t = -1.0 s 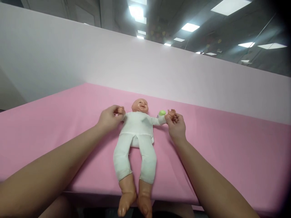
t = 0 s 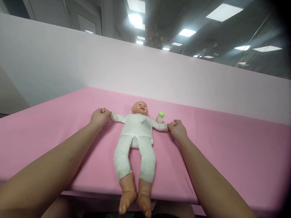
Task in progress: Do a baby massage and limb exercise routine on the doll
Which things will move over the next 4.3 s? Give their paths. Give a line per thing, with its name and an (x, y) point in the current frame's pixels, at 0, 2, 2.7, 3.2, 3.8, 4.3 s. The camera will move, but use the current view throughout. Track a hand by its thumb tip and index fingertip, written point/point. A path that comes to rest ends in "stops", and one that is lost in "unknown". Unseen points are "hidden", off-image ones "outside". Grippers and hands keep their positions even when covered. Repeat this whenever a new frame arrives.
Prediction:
left hand: (111, 114)/(108, 114) (110, 114)/(106, 108) (129, 127)/(136, 127) (121, 116)/(120, 115) (110, 116)/(108, 118) (118, 112)/(115, 112)
right hand: (169, 123)/(174, 119) (168, 125)/(171, 122) (148, 131)/(143, 129) (164, 119)/(168, 112) (163, 128)/(163, 130) (171, 119)/(177, 113)

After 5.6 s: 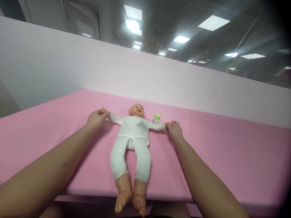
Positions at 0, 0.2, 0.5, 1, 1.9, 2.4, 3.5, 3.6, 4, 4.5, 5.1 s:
left hand: (110, 115)/(108, 116) (104, 117)/(103, 118) (105, 120)/(104, 121) unknown

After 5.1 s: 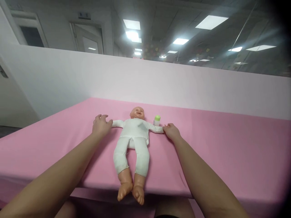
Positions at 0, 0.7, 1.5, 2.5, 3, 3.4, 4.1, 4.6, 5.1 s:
left hand: (112, 119)/(108, 115) (124, 190)/(126, 166) (125, 133)/(128, 122) (109, 160)/(105, 150) (104, 184)/(103, 170) (107, 178)/(106, 166) (129, 136)/(128, 129) (124, 144)/(124, 134) (100, 175)/(102, 161)
right hand: (164, 128)/(168, 124) (163, 125)/(170, 119) (148, 130)/(143, 125) (161, 122)/(164, 121) (163, 127)/(169, 124) (161, 122)/(168, 115) (144, 130)/(140, 127) (147, 129)/(145, 124) (163, 124)/(168, 120)

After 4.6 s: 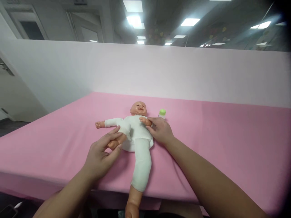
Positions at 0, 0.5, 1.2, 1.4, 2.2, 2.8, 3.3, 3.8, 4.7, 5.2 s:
left hand: (120, 146)/(121, 134) (91, 184)/(92, 168) (95, 182)/(94, 169) (101, 168)/(99, 157) (126, 136)/(123, 127) (111, 157)/(109, 143) (96, 198)/(105, 181) (98, 178)/(104, 164) (129, 134)/(127, 126) (113, 154)/(114, 142)
right hand: (148, 126)/(146, 121) (167, 120)/(173, 114) (167, 122)/(174, 115) (162, 119)/(169, 109) (148, 127)/(142, 126) (159, 121)/(161, 120) (168, 126)/(171, 126) (167, 119)/(175, 112) (147, 128)/(142, 127) (163, 118)/(166, 111)

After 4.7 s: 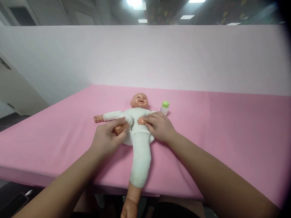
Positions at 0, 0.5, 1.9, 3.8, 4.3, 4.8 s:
baby doll with white cloth body: (138, 127) (135, 130) (136, 129) (131, 133) (136, 129) (137, 127)
left hand: (126, 130)/(124, 121) (107, 152)/(108, 139) (115, 133)/(117, 123) (92, 172)/(96, 158) (121, 132)/(121, 124) (129, 129)/(130, 125)
right hand: (147, 123)/(141, 121) (164, 111)/(168, 103) (150, 120)/(145, 112) unknown

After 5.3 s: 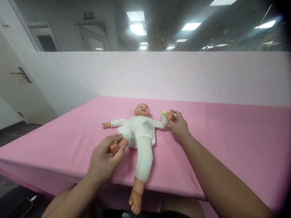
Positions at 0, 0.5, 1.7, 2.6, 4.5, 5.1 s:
left hand: (123, 146)/(122, 138) (110, 173)/(109, 163) (129, 132)/(129, 126) (115, 156)/(114, 146) (118, 109)/(118, 114) (119, 110)/(120, 114)
right hand: (168, 119)/(171, 112) (172, 126)/(174, 129) (153, 127)/(147, 122) unknown

